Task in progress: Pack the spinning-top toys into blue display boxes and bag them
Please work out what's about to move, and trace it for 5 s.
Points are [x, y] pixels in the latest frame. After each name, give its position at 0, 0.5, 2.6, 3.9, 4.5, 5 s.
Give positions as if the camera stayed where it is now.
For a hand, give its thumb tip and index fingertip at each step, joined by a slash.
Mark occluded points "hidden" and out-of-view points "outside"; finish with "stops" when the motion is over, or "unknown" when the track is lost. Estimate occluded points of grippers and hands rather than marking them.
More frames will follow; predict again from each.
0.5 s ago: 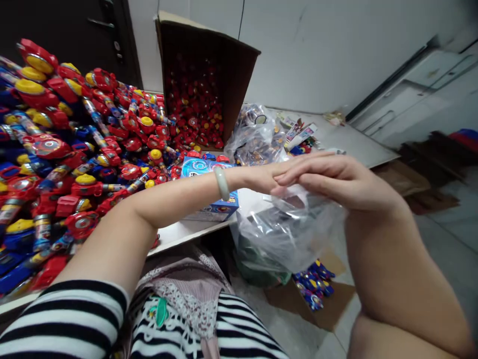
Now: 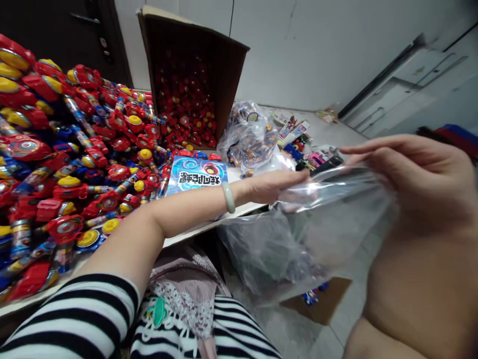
blue display box filled with spinning tops: [197, 177] [197, 177] [201, 184] [198, 187] stops
clear plastic bag: [310, 234] [285, 180] [200, 145] [188, 148] stops
left hand: [321, 180]/[318, 205] [277, 132]/[280, 132] [184, 154]/[184, 154] [181, 163]/[178, 163] [157, 148]/[155, 151] [157, 170]/[160, 171]
right hand: [351, 152]/[335, 153] [293, 141]/[306, 127] [221, 161]/[218, 166] [215, 181]/[216, 180] [215, 153]/[215, 153] [221, 161]/[220, 164]

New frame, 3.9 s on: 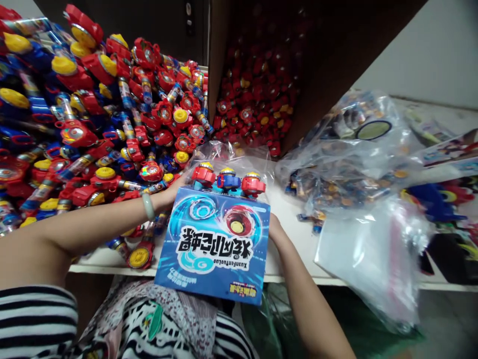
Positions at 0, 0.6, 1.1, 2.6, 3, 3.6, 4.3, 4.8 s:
blue display box filled with spinning tops: [217, 237] [216, 238] [216, 238] hidden [221, 238] [216, 236] [219, 229] [233, 226]
clear plastic bag: [232, 163] [230, 163] [224, 171] [207, 190] [219, 202] [217, 227] [219, 235] [230, 234]
left hand: [209, 189]/[209, 182] [188, 160]/[186, 162] [173, 195]/[176, 196] [165, 226]/[169, 228] [157, 250]/[158, 255] [141, 295]/[145, 300] [159, 278]/[158, 283] [183, 297]/[183, 302]
right hand: [254, 214]/[256, 213] [267, 179]/[268, 179] [270, 203]/[267, 206] unknown

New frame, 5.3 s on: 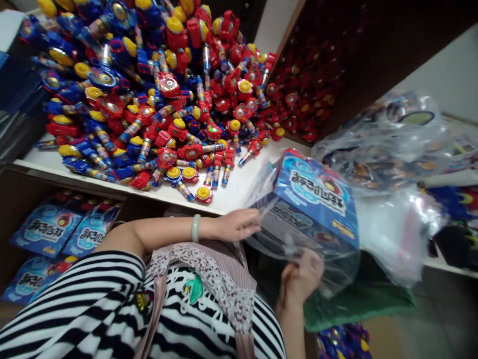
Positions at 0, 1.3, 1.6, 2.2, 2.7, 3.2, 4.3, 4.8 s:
blue display box filled with spinning tops: [310, 202] [284, 204] stops
clear plastic bag: [306, 214] [277, 219] [272, 215] [272, 209] [264, 200] [268, 207] [270, 214] [271, 208]
thin adhesive backing strip: hidden [267, 243] [216, 211] hidden hidden hidden hidden hidden
left hand: [259, 228]/[255, 229] [211, 190]/[207, 198] [212, 203]/[212, 201] [201, 196]/[198, 199] [202, 199]/[196, 200] [201, 200]/[198, 199] [202, 201]/[212, 203] [207, 214]/[214, 192]
right hand: [303, 252]/[299, 248] [340, 261]/[341, 267] [229, 217]/[228, 209] unknown

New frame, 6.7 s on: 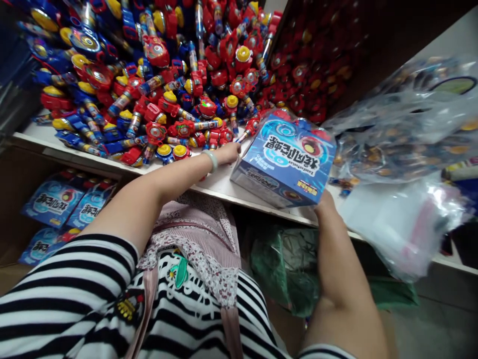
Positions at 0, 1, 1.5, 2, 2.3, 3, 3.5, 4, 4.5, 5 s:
blue display box filled with spinning tops: [285, 160] hidden hidden outside outside outside outside outside [0, 220] [15, 217]
clear plastic bag: [285, 160] hidden hidden outside outside outside outside outside [2, 221] [15, 217]

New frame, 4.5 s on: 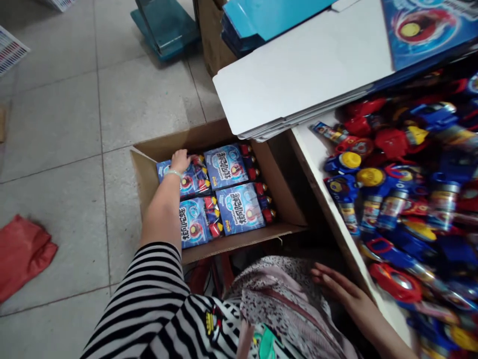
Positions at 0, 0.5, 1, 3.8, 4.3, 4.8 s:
blue display box filled with spinning tops: [184, 177] [192, 187] [192, 187] hidden hidden hidden
clear plastic bag: [184, 177] [192, 187] [192, 187] hidden hidden hidden
foldable blue and white display box: [344, 45] [344, 45] [396, 9] hidden hidden hidden
left hand: [197, 156]/[192, 155] outside unknown
right hand: [322, 275]/[311, 267] outside/[384, 338] unknown

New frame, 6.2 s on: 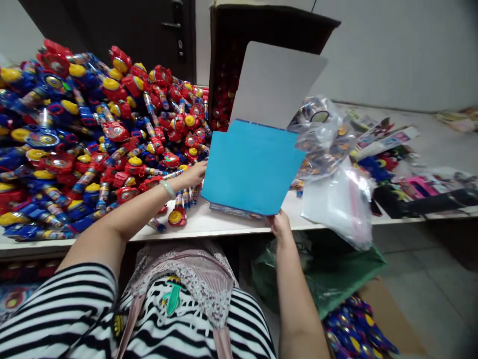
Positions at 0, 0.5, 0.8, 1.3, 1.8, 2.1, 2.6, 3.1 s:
foldable blue and white display box: [254, 160] [260, 172] [255, 172] [248, 170] [240, 178] [237, 183] stops
left hand: [213, 173]/[215, 172] [205, 165]/[215, 172] [226, 167]/[227, 175] [221, 167]/[220, 174] [222, 181]/[230, 172] [226, 185]/[229, 178] [158, 170]/[155, 164] [154, 177]/[160, 172]

